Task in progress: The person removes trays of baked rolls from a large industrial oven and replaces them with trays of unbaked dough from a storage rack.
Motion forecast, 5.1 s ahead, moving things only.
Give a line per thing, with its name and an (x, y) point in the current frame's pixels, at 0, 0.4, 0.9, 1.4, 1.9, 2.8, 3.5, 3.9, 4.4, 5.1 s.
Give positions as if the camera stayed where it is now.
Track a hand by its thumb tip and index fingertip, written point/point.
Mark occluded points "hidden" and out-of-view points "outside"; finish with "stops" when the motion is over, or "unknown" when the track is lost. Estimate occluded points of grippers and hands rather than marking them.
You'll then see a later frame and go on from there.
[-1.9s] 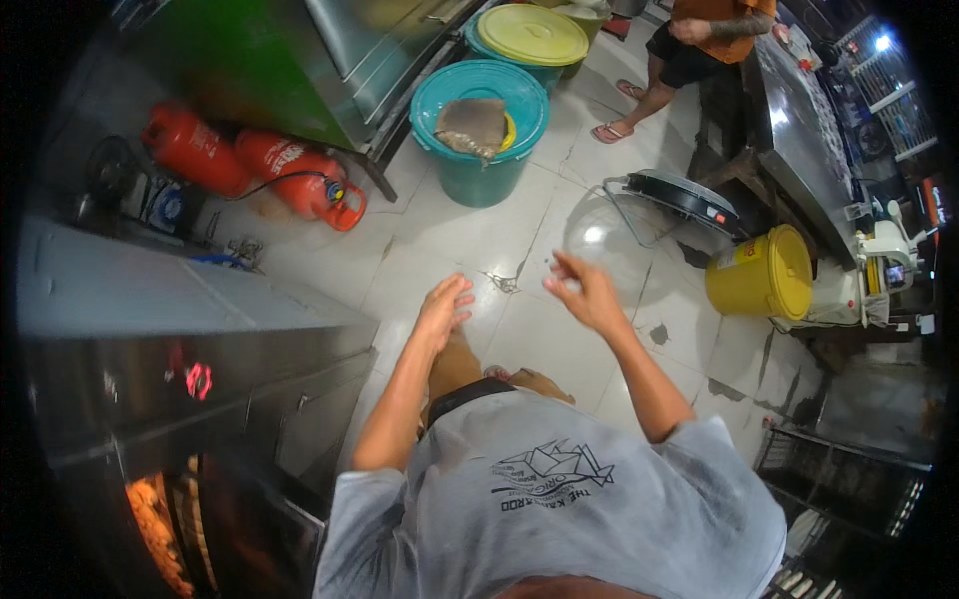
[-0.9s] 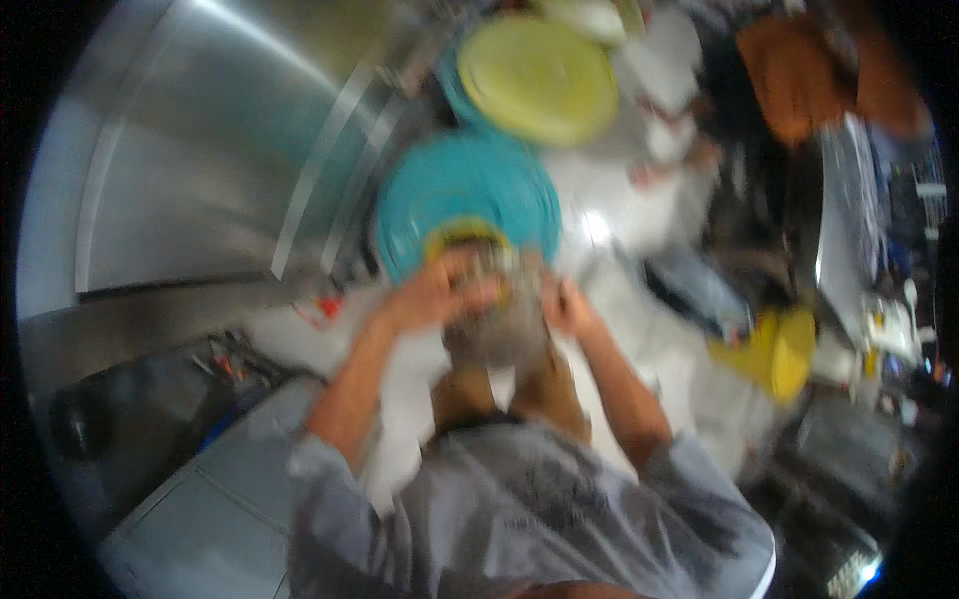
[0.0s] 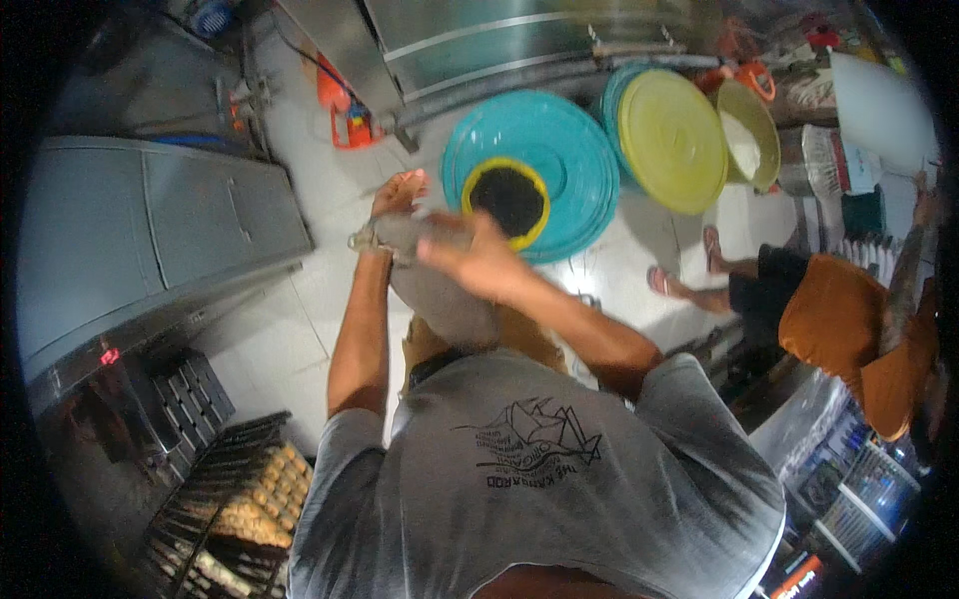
grey-brown cloth oven pad: (437, 282) (406, 289) (385, 373) (316, 541) (231, 569) (137, 509) (148, 501) (130, 530) (127, 541) (134, 557)
round yellow-rimmed pot holder: (506, 202) (510, 202) (501, 181) (316, 399) (218, 476) (128, 434) (126, 425) stops
left hand: (419, 177)/(418, 172) (369, 317)/(394, 303) (388, 350)/(400, 327) (297, 465)/(290, 443) (251, 517)/(242, 496) (152, 464)/(150, 443) (165, 458)/(161, 438) (145, 487)/(138, 465) (141, 495)/(137, 476) (147, 491)/(136, 490)
right hand: (421, 247)/(431, 223) (499, 243)/(513, 195) (492, 203)/(497, 187) (306, 384)/(301, 373) (219, 474)/(234, 477) (141, 446)/(123, 433) unknown

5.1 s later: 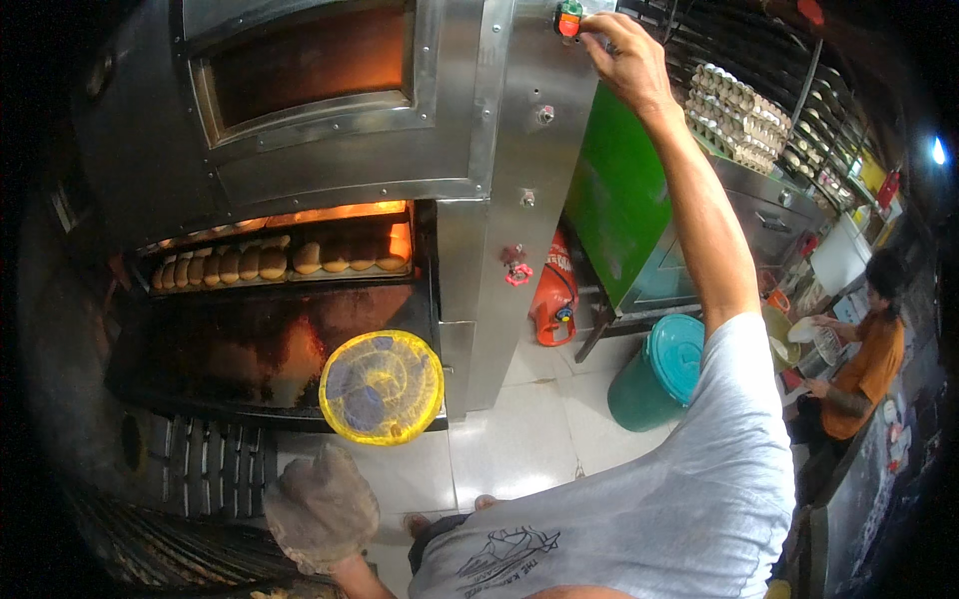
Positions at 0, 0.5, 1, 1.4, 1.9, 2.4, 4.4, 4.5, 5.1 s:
grey-brown cloth oven pad: (321, 508) (311, 491) (232, 410) (215, 291) (236, 273) (201, 320) outside outside outside
round yellow-rimmed pot holder: (381, 386) (381, 386) (381, 386) (383, 392) (364, 381) (261, 316) (545, 528) (545, 533) (473, 584)
tray of baked rolls: (244, 265) (244, 265) (244, 265) (244, 265) (224, 245) (184, 265) (372, 583) (376, 588) outside
left hand: (324, 482)/(277, 469) (314, 473)/(269, 461) (199, 382)/(206, 375) (214, 253)/(214, 262) (237, 232)/(235, 238) (204, 292)/(197, 296) outside outside outside
right hand: (582, 38)/(582, 19) (570, 53)/(568, 23) (549, 85)/(551, 53) (372, 435)/(357, 358) (348, 376)/(359, 363) (261, 280)/(259, 279) (532, 525)/(516, 520) (531, 530)/(515, 525) (454, 589)/(448, 585)

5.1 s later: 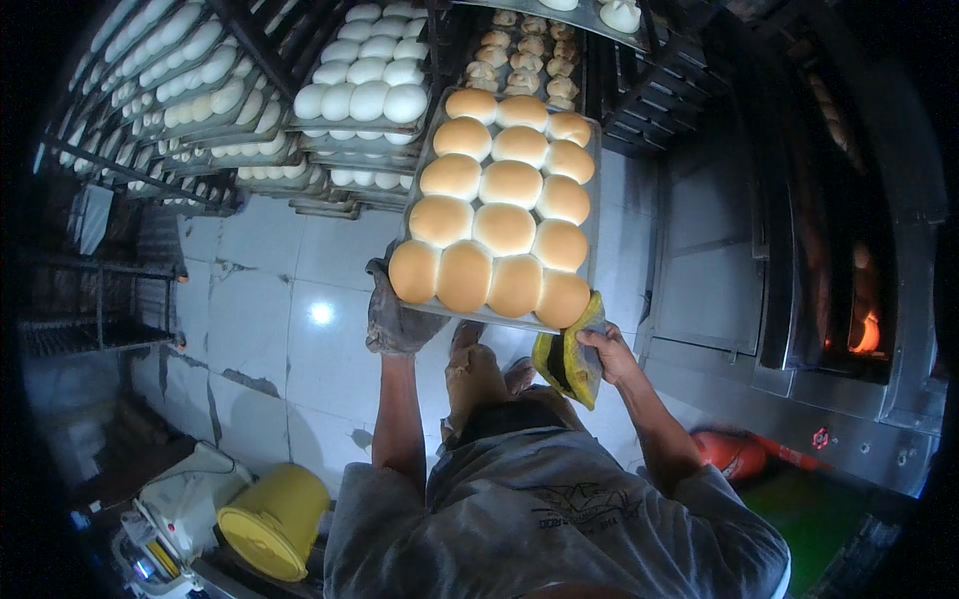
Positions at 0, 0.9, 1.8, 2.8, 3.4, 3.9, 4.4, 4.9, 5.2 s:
grey-brown cloth oven pad: (400, 314) (576, 175) (836, 233) (814, 188) (579, 297) (423, 349) (418, 273) (462, 193) (477, 175)
round yellow-rimmed pot holder: (571, 353) (618, 321) (799, 381) (814, 323) (706, 419) (590, 395) (560, 297) (641, 291) (805, 280)
tray of baked rolls: (502, 207) (533, 50) stops
tray of baked rolls: hidden hidden (839, 284) (842, 263) (730, 245) (555, 227) (517, 168) (490, 130) (476, 127)
left hand: (372, 269)/(409, 247) (552, 144)/(583, 153) (861, 224)/(855, 226) (830, 175)/(833, 180) (601, 269)/(609, 255) (414, 298)/(426, 276) (408, 232)/(429, 221) (452, 157)/(475, 149) (472, 145)/(485, 146)
right hand: (580, 335)/(574, 326) (632, 308)/(621, 307) (800, 390)/(794, 384) (837, 346)/(835, 337) (739, 414)/(735, 391) (633, 375)/(624, 356) (589, 272)/(579, 263) (648, 280)/(641, 269) (798, 290)/(813, 269)

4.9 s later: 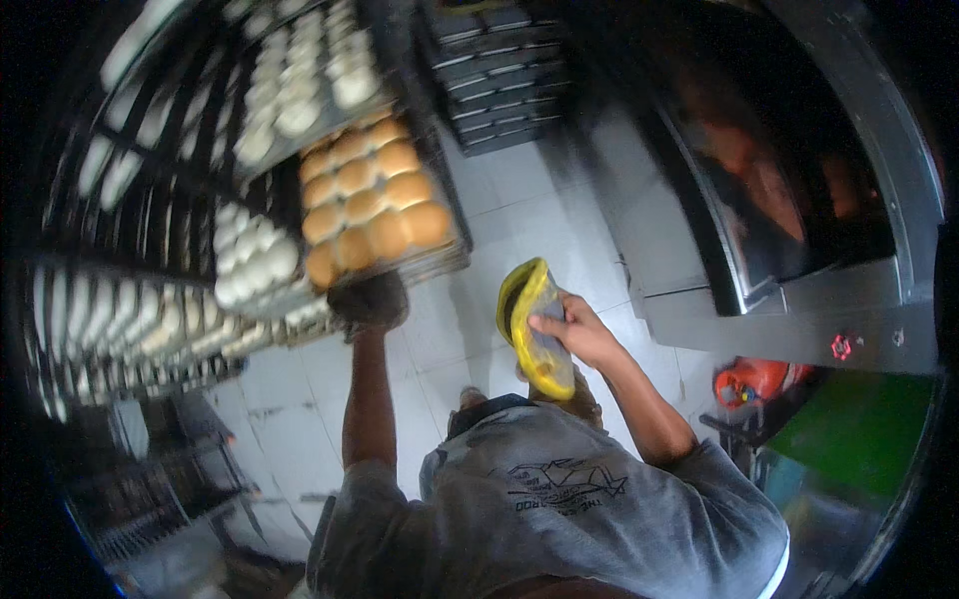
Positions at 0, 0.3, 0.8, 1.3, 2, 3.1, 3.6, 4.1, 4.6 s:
grey-brown cloth oven pad: (369, 301) (371, 279) outside outside (632, 15) (496, 319) (418, 476) (368, 420) (350, 293)
round yellow-rimmed pot holder: (535, 328) (713, 220) (725, 200) (715, 215) (706, 94) (653, 431) (595, 440) (518, 382) (467, 281)
tray of baked rolls: (375, 217) (376, 208) (348, 233) stops
tray of baked rolls: outside outside outside outside outside (654, 246) (455, 342) (365, 292) (337, 193)
left hand: (343, 278)/(357, 257) (350, 260)/(364, 249) outside outside (659, 22)/(651, 12) (527, 278)/(552, 263) (402, 443)/(425, 422) (347, 396)/(361, 378) (319, 271)/(339, 257)
right hand: (532, 318)/(530, 302) (711, 235)/(726, 192) (717, 182)/(740, 163) (712, 184)/(744, 189) (731, 83)/(722, 80) (684, 411)/(685, 388) (602, 425)/(594, 409) (516, 357)/(508, 349) (461, 248)/(463, 248)

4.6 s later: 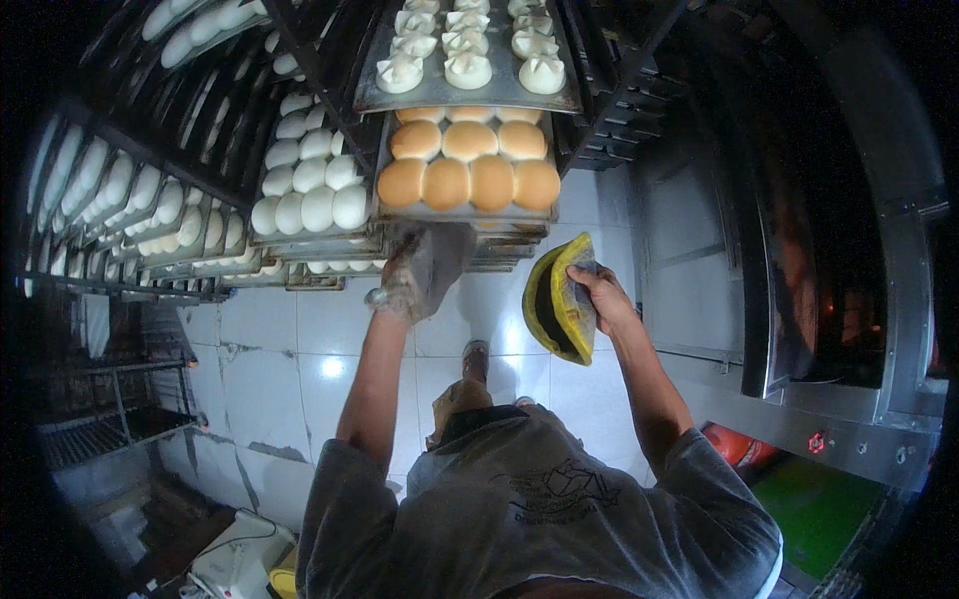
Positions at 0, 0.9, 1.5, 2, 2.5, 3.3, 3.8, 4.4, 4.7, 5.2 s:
grey-brown cloth oven pad: (426, 265) (409, 277) (410, 396) (224, 387) (161, 244) (237, 564) (517, 513) (801, 253) (822, 270) (833, 287)
round yellow-rimmed pot holder: (562, 298) (799, 340) (785, 395) stops
tray of baked rolls: (468, 162) (502, 154) stops
tray of white dough balls: hidden hidden outside outside (145, 47) (276, 530) (762, 524) (861, 316) (861, 320) (854, 330)
left hand: (401, 231)/(425, 223) (399, 248)/(408, 241) (400, 382)/(403, 347) (207, 370)/(232, 345) (135, 248)/(156, 220) (216, 530)/(203, 488) (588, 505)/(565, 429) (827, 255)/(822, 256) (838, 298)/(838, 280) (847, 308)/(855, 290)
right hand: (572, 267)/(565, 265) (771, 320)/(809, 304) (715, 339)/(720, 326) outside (239, 24)/(248, 13) outside (693, 566)/(703, 534) (822, 364)/(822, 349) (837, 345)/(833, 336) (817, 421)/(814, 413)

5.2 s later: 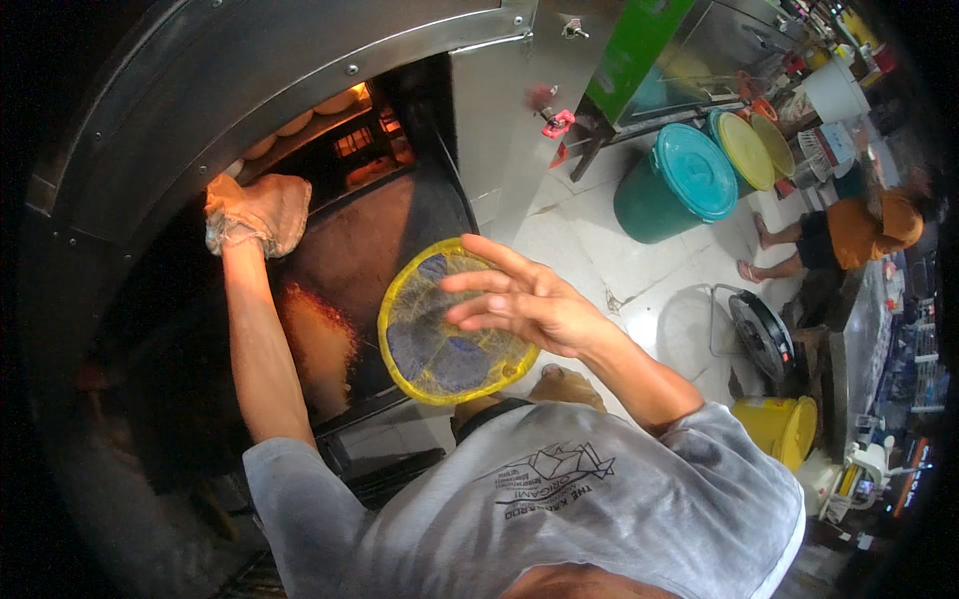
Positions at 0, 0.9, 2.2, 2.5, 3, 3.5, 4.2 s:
grey-brown cloth oven pad: (258, 214) (555, 581) outside outside (703, 569) (433, 544) (161, 379)
tray of white dough balls: (292, 132) (267, 128) stops
tray of white dough balls: hidden hidden outside outside outside (378, 545) (115, 326)
left hand: (268, 164)/(238, 156) (550, 565)/(515, 575) outside outside (685, 597)/(660, 595) (372, 575)/(346, 532) (147, 343)/(140, 341)
right hand: (496, 301)/(468, 241) (567, 579)/(533, 585) outside outside (748, 507)/(716, 522) (454, 423)/(397, 410) (201, 246)/(203, 226)

